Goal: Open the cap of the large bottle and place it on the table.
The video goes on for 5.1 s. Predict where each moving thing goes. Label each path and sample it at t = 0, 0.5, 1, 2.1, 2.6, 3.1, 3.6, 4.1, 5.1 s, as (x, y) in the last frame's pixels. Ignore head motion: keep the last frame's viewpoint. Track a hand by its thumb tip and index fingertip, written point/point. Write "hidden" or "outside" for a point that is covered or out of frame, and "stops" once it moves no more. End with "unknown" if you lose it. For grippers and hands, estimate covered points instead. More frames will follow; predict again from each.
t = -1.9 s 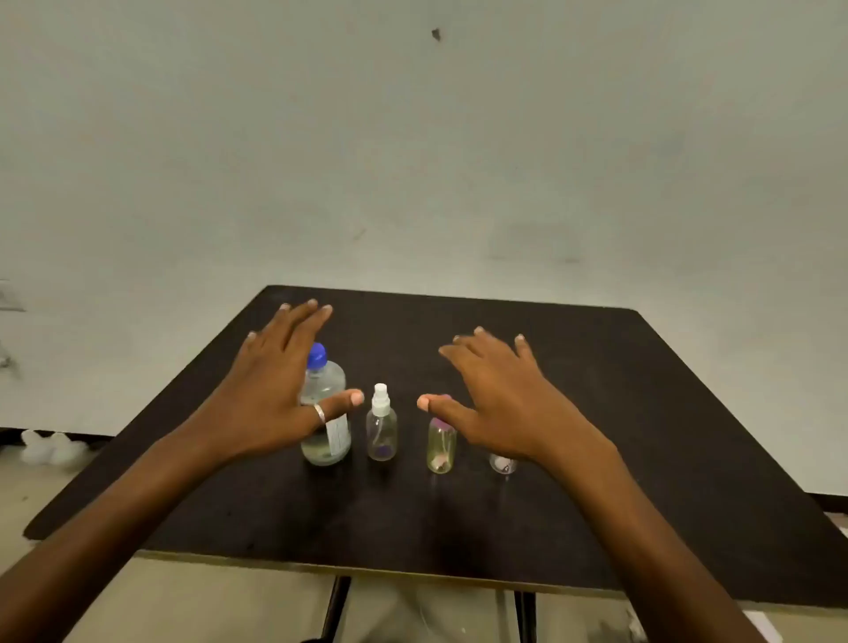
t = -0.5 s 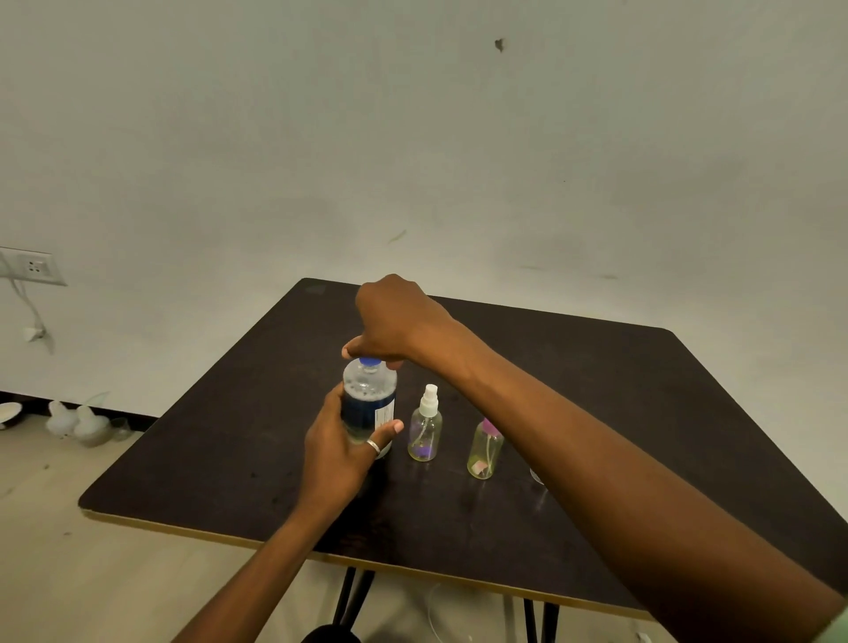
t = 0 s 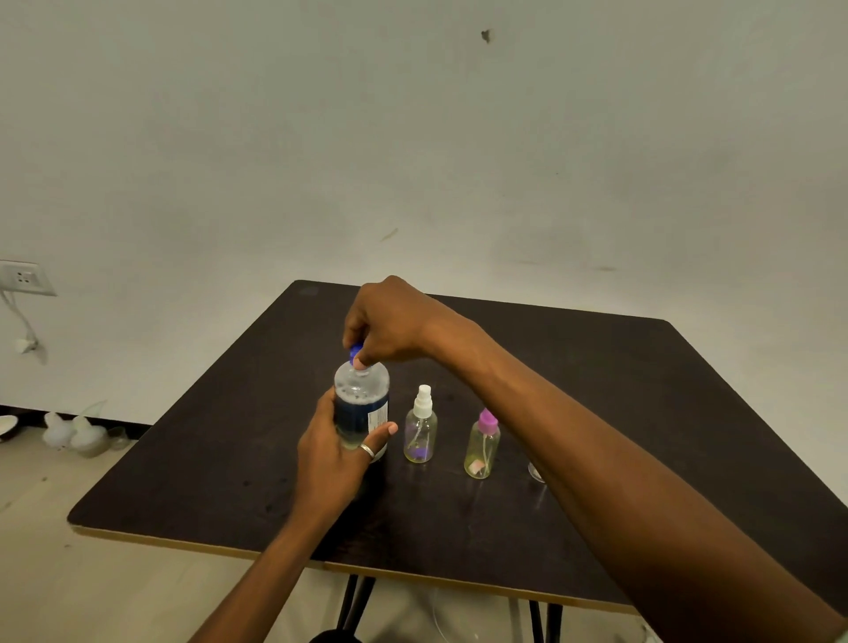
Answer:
right hand: (357, 360)/(348, 343) (342, 354)/(352, 339) (358, 355)/(352, 349) (365, 360)/(347, 348) (333, 345)/(372, 335) (363, 361)/(343, 343) (334, 341)/(361, 338) (352, 352)/(339, 352) (362, 357)/(346, 353)

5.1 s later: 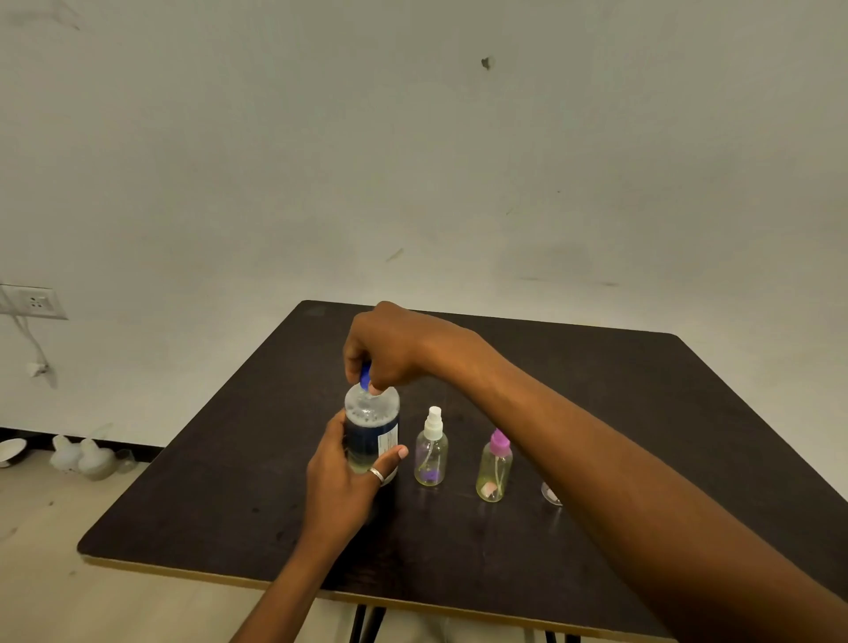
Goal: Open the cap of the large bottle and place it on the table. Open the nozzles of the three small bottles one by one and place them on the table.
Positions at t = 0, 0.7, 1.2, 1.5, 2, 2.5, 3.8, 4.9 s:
blue bottle cap: (366, 377) (386, 377) (397, 394) (402, 403) stops
left hand: (407, 450)/(364, 403) (405, 453)/(364, 404) (404, 454)/(361, 404) (405, 454)/(365, 403) (407, 452)/(359, 404) (406, 468)/(326, 431) (462, 471)/(442, 437) (465, 470)/(445, 448)
right hand: (372, 381)/(355, 376) (395, 379)/(388, 373) (401, 394)/(399, 389) (403, 388)/(397, 379) (413, 419)/(421, 410) (438, 422)/(435, 419) (430, 432)/(436, 417) (437, 441)/(428, 426)

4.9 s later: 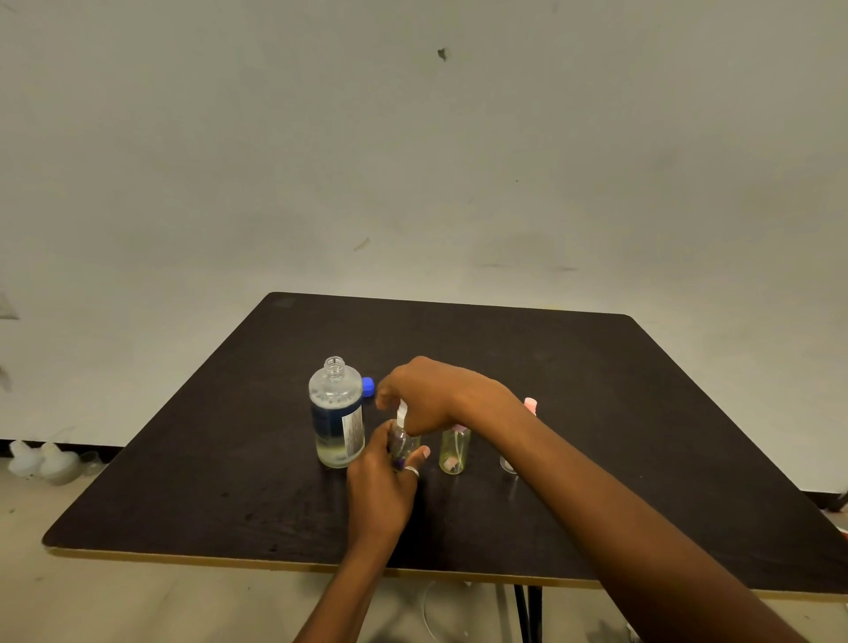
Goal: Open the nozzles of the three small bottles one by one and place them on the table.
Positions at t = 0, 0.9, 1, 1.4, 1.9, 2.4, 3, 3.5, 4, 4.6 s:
white spray nozzle: (401, 412) (400, 408) (400, 408) (400, 408) (400, 408) (400, 409) (411, 317) (411, 380) (411, 396) (417, 401)
right hand: (398, 419)/(390, 406) (394, 411)/(400, 402) (401, 410)/(399, 409) (388, 405)/(413, 401) (384, 405)/(410, 398) (403, 405)/(400, 402) (419, 319)/(417, 315) (403, 371)/(408, 370) (406, 388)/(411, 386) (411, 391)/(418, 385)

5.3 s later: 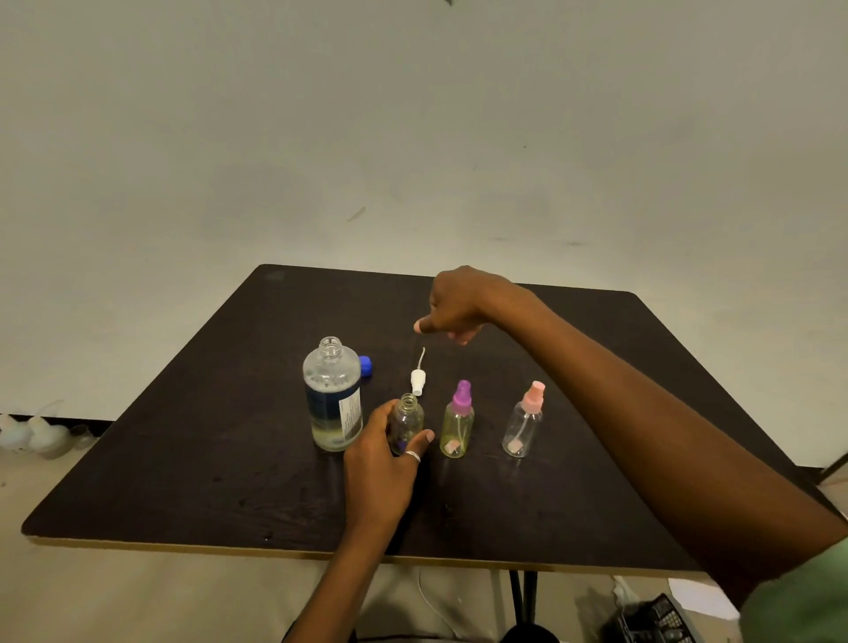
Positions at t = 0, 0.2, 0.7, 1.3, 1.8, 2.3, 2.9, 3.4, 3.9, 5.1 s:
purple spray nozzle: (462, 395) (462, 395) (460, 402) (479, 415) (480, 424) (481, 422) (481, 419) (480, 415) hidden hidden
left hand: (431, 435)/(405, 399) (431, 434)/(403, 398) (435, 435)/(386, 390) (508, 469)/(456, 407) (495, 445)/(482, 431) (498, 445)/(480, 417) (497, 445)/(484, 426) (498, 445)/(480, 418) (497, 446)/(482, 432) (497, 446)/(483, 431)
right hand: (417, 323)/(449, 332) (436, 359)/(454, 362) (462, 398)/(453, 395) (477, 407)/(476, 406) (461, 406)/(497, 409) (465, 409)/(499, 409) (483, 416)/(465, 421) (478, 411)/(483, 418) (458, 404)/(492, 406) (456, 407)/(488, 407)

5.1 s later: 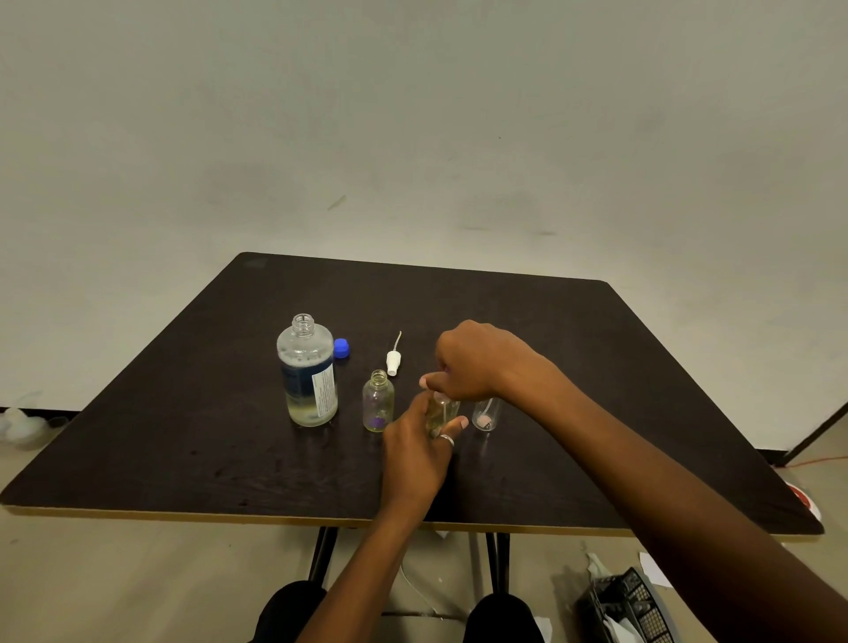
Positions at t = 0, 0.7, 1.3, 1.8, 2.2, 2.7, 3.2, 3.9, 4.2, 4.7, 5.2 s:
purple spray nozzle: hidden (470, 287) (440, 355) (437, 370) (437, 369) (434, 370) (432, 370) (415, 366) stops
left hand: (463, 418)/(450, 404) (463, 417)/(442, 388) (464, 419)/(445, 390) (463, 417)/(445, 388) (464, 418)/(445, 388) (463, 417)/(444, 386) (463, 418)/(444, 388) (466, 421)/(444, 385) (471, 422)/(437, 381) (478, 427)/(429, 377) (539, 453)/(496, 398)
right hand: (424, 380)/(454, 379) (471, 303)/(456, 308) (434, 344)/(434, 350) (432, 360)/(434, 362) (428, 357)/(434, 357) (427, 357)/(432, 360) (424, 355)/(432, 360) (466, 339)/(490, 341) (483, 383)/(490, 371) (495, 378)/(500, 378) (514, 381)/(525, 386)

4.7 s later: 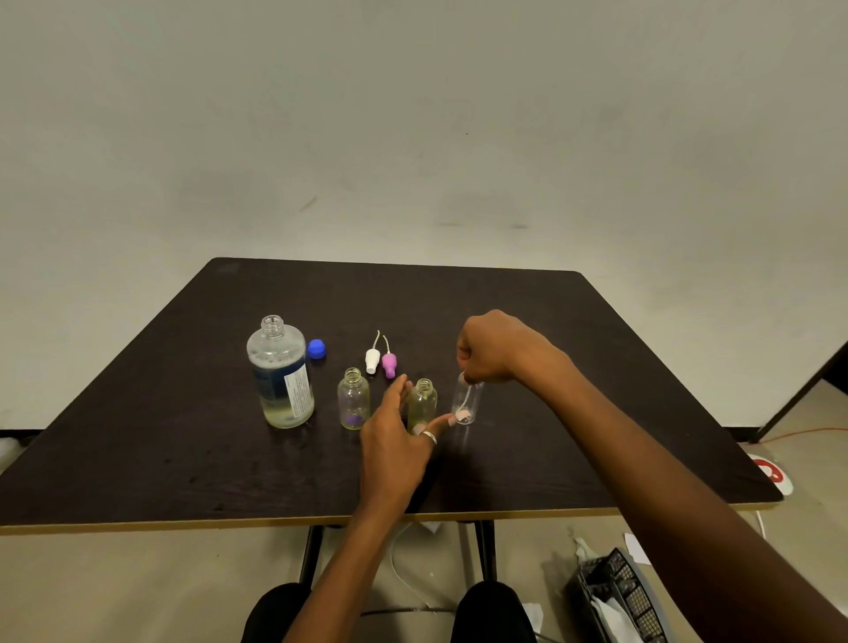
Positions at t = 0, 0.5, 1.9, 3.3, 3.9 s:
left hand: (452, 419)/(403, 373) (511, 440)/(468, 389) (501, 406)/(489, 381) stops
right hand: (467, 370)/(472, 370) (485, 372)/(495, 376) (479, 382)/(482, 366) (487, 379)/(479, 378) (488, 355)/(506, 351)

